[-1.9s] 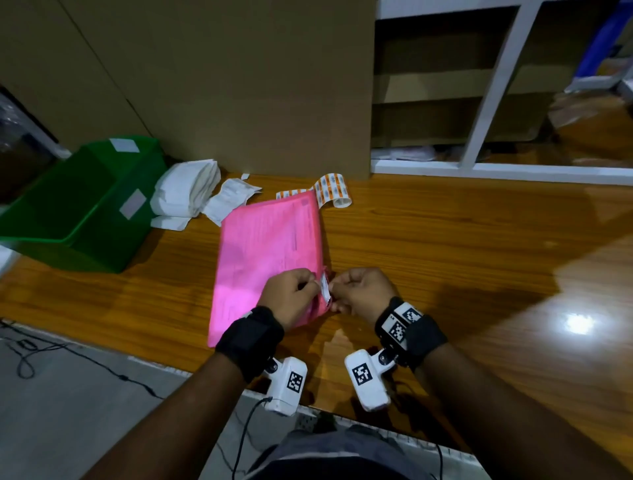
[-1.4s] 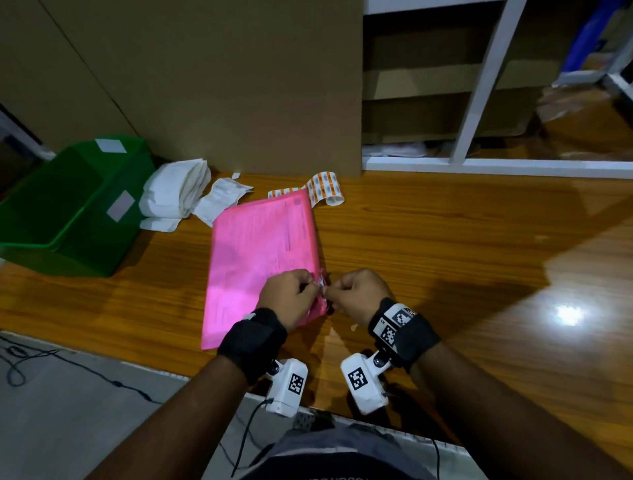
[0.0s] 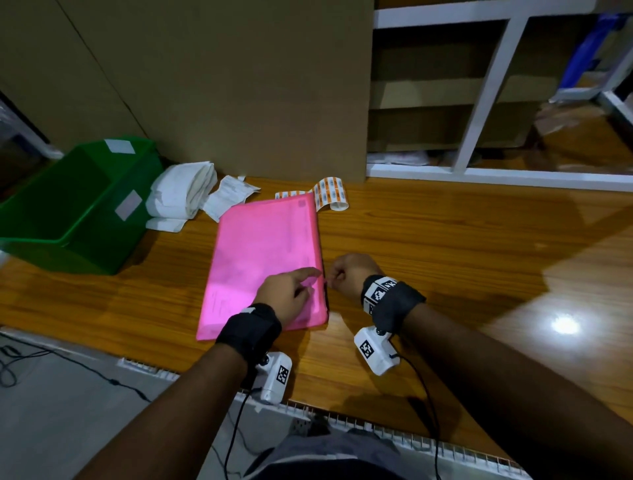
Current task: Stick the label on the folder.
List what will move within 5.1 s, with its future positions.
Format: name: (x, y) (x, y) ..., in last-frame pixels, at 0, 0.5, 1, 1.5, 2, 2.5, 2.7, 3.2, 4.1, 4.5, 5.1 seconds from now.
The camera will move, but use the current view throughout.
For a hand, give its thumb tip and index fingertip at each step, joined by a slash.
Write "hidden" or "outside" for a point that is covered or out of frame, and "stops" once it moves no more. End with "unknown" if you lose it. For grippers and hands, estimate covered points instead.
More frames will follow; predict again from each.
pink zip folder: (264, 263) (280, 258) (280, 257) (278, 257) (283, 257) (285, 263) (288, 274) stops
white printed shipping label: (229, 198) (229, 198) (229, 198) (229, 198) (229, 198) (229, 198) (229, 198) (229, 198) (232, 192) (211, 167) (231, 225)
left hand: (305, 288)/(320, 271) (312, 290)/(328, 273) (317, 284)/(333, 267) (319, 279)/(337, 264) (276, 275)/(279, 249) (268, 270)/(274, 251) (269, 280)/(278, 255) (257, 270)/(266, 256) (228, 203)/(230, 194) (210, 171)/(206, 157) (227, 214)/(224, 183)
right hand: (336, 279)/(332, 285) (340, 292)/(336, 295) (340, 295)/(335, 297) (338, 327)/(335, 323) (310, 265)/(325, 238) (318, 285)/(330, 265) (310, 301)/(326, 285) (271, 279)/(277, 262) (251, 186)/(246, 182) (232, 162)/(228, 160) (255, 202)/(267, 191)

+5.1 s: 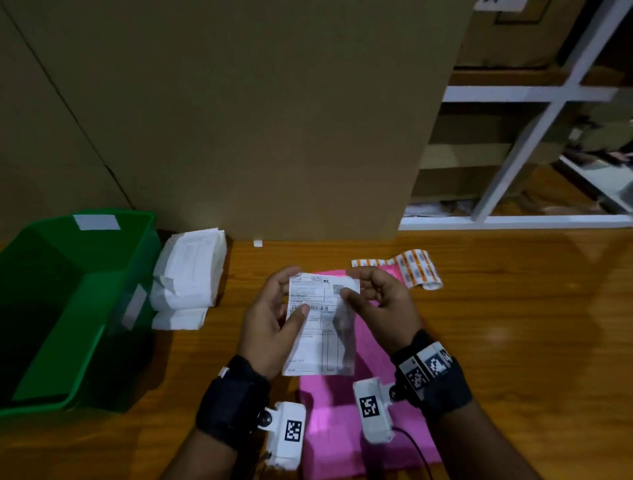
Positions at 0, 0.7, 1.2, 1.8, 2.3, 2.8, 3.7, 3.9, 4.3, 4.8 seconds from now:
white printed shipping label: (322, 324) (346, 359) (339, 349) (363, 320) (361, 336) (355, 316) (371, 301) stops
left hand: (306, 308)/(301, 271) (343, 340)/(336, 310) (315, 310)/(321, 314) (237, 301)/(258, 299) (326, 300)/(323, 305) (336, 290)/(338, 285) (357, 274)/(351, 281) (357, 276)/(350, 281) (357, 279)/(348, 278) (355, 283)/(346, 273)
right hand: (342, 289)/(348, 272) (350, 307)/(352, 306) (347, 311)/(350, 309) (389, 298)/(392, 297) (379, 298)/(385, 294) (387, 343)/(398, 318) (404, 318)/(405, 313) (404, 319)/(405, 315) (403, 320)/(402, 316) (402, 337)/(395, 326)

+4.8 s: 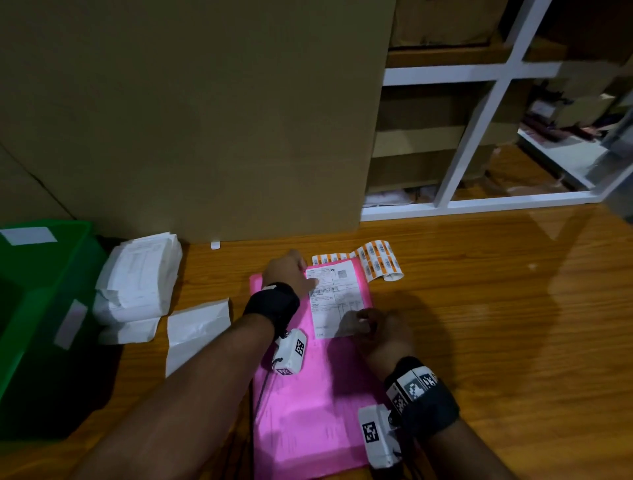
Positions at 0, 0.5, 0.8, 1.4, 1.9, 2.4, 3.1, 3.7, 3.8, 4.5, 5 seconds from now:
strip of orange barcode stickers: (374, 259) (374, 259) (374, 259) (374, 259) (374, 259) (374, 259) (374, 259) (378, 263) (376, 261) (332, 252) (329, 257)
left hand: (315, 281)/(305, 271) (326, 321)/(328, 297) (323, 328)/(319, 287) (324, 314)/(320, 278) (321, 352)/(323, 314) (318, 355)/(318, 317) (318, 381)/(325, 341) (331, 323)/(333, 319) (331, 311)/(331, 309) (324, 255)/(297, 224) (320, 285)/(314, 262)
right hand: (361, 333)/(356, 322) (322, 326)/(326, 283) (335, 321)/(339, 285) (340, 312)/(342, 278) (347, 364)/(342, 316) (348, 368)/(340, 318) (363, 377)/(355, 328) (380, 283)/(382, 274) (386, 266)/(385, 268) (344, 258)/(340, 248) (341, 245)/(345, 222)

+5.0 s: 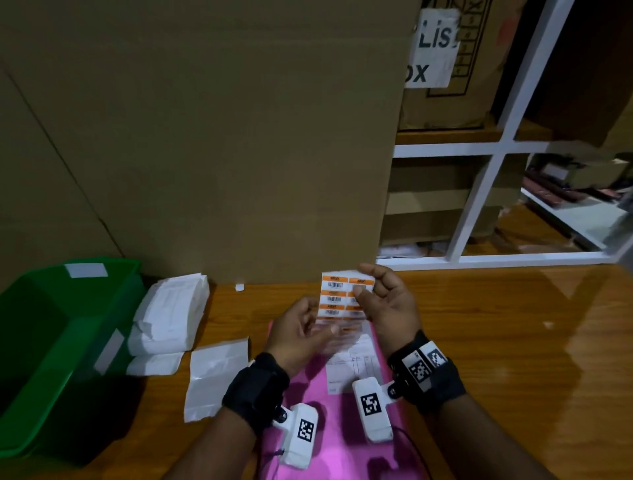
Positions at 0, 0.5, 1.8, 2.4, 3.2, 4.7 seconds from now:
strip of orange barcode stickers: (344, 302) (313, 338) (315, 367) (315, 371) (315, 359) (319, 362)
left hand: (335, 328)/(330, 306) (303, 323)/(304, 313) (307, 339)/(313, 331) (307, 335)/(317, 344) (305, 335)/(317, 336) (312, 336)/(321, 346)
right hand: (355, 291)/(360, 270) (330, 348)/(346, 299) (325, 352)/(331, 323) (328, 345)/(326, 324) (319, 349)/(324, 338) (321, 349)/(325, 335)

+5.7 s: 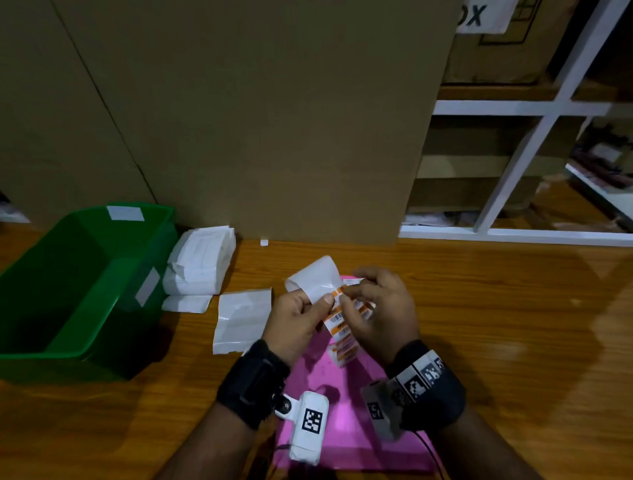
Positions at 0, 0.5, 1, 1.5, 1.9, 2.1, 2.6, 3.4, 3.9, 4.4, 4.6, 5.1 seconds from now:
strip of orange barcode stickers: (335, 313) (332, 311) (332, 312) (332, 312) (332, 315) (332, 314) (264, 311) (256, 283) stops
small orange barcode sticker: hidden hidden hidden hidden (348, 285) (354, 284) (341, 289) (320, 298) (329, 300) (331, 283) (331, 278) (334, 284)
left hand: (334, 290)/(333, 307) (334, 294)/(326, 322) (334, 305)/(334, 318) (336, 304)/(337, 308) (329, 310)/(327, 288) (317, 304)/(298, 285) (247, 284)/(250, 284) (323, 300)/(325, 314) (328, 305)/(326, 317) (323, 276)/(320, 296) (325, 269)/(323, 281) (329, 277)/(322, 284)
right hand: (345, 298)/(346, 294) (347, 299)/(345, 303) (338, 298)/(341, 294) (340, 299)/(340, 300) (348, 295)/(347, 295) (354, 289)/(352, 293) (360, 287)/(357, 292) (329, 311)/(332, 302) (337, 301)/(339, 304) (343, 284)/(348, 300) (344, 276)/(350, 292) (337, 282)/(344, 292)

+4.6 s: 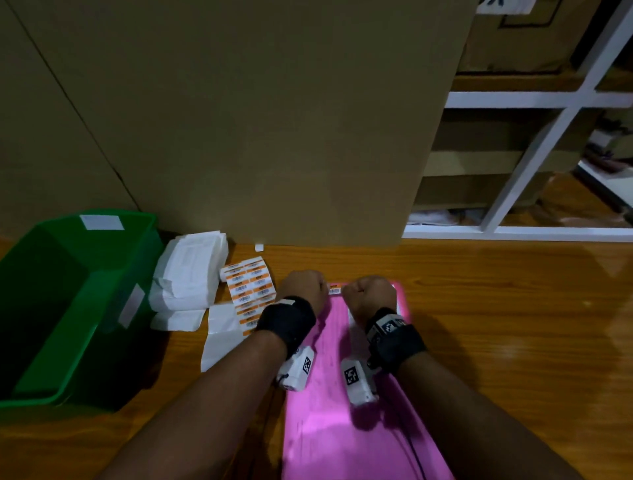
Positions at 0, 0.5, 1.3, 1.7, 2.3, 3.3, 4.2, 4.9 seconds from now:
pink zip folder: (354, 378) (354, 378) (354, 378) (354, 378) (354, 378) (354, 378) (359, 385) (313, 321)
white printed shipping label: (364, 323) (364, 323) (364, 323) (364, 323) (364, 323) (364, 323) (391, 336) (347, 257)
small orange barcode sticker: (334, 290) (337, 294) (335, 296) (335, 296) (335, 296) (335, 296) (352, 304) (291, 214)
left hand: (327, 279)/(325, 292) (331, 286)/(324, 294) (320, 295)/(320, 285) (327, 321)/(328, 297) (331, 327)/(330, 297) (344, 370)/(333, 333) (335, 336)/(325, 314) (250, 303)/(264, 279)
right hand: (348, 286)/(355, 304) (340, 290)/(347, 301) (359, 302)/(361, 293) (327, 317)/(335, 298) (333, 330)/(341, 300) (373, 387)/(374, 339) (406, 363)/(393, 344) (366, 303)/(356, 286)

